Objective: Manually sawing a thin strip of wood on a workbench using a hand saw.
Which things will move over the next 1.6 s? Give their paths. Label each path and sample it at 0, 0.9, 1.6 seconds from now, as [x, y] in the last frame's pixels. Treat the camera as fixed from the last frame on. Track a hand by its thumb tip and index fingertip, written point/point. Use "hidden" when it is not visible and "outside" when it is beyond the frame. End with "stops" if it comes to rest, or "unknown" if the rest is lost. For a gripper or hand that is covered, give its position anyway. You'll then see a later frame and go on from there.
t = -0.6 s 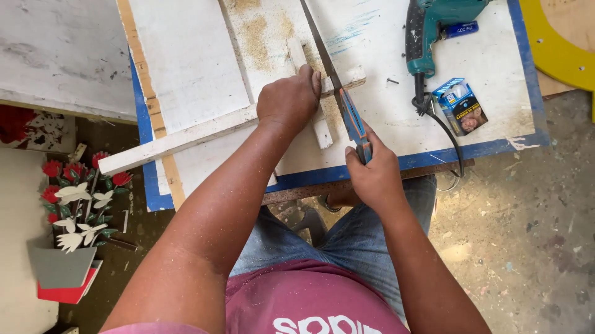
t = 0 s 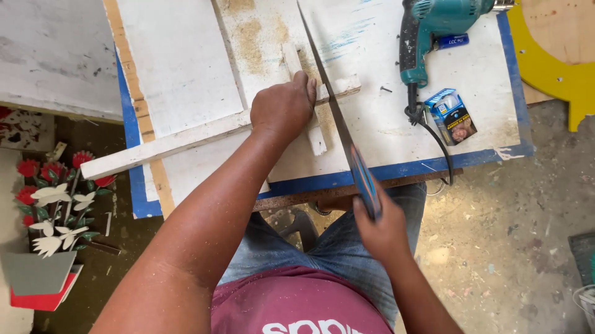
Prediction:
hand saw with blue and orange handle: [342, 130] [364, 186] [363, 179]
long white wooden strip: [221, 126] [218, 117] [217, 113]
left hand: [314, 82]/[300, 90] [289, 73]/[286, 60] [290, 67]/[289, 57]
right hand: [358, 204]/[366, 178] [382, 279]/[393, 245] [390, 274]/[396, 234]

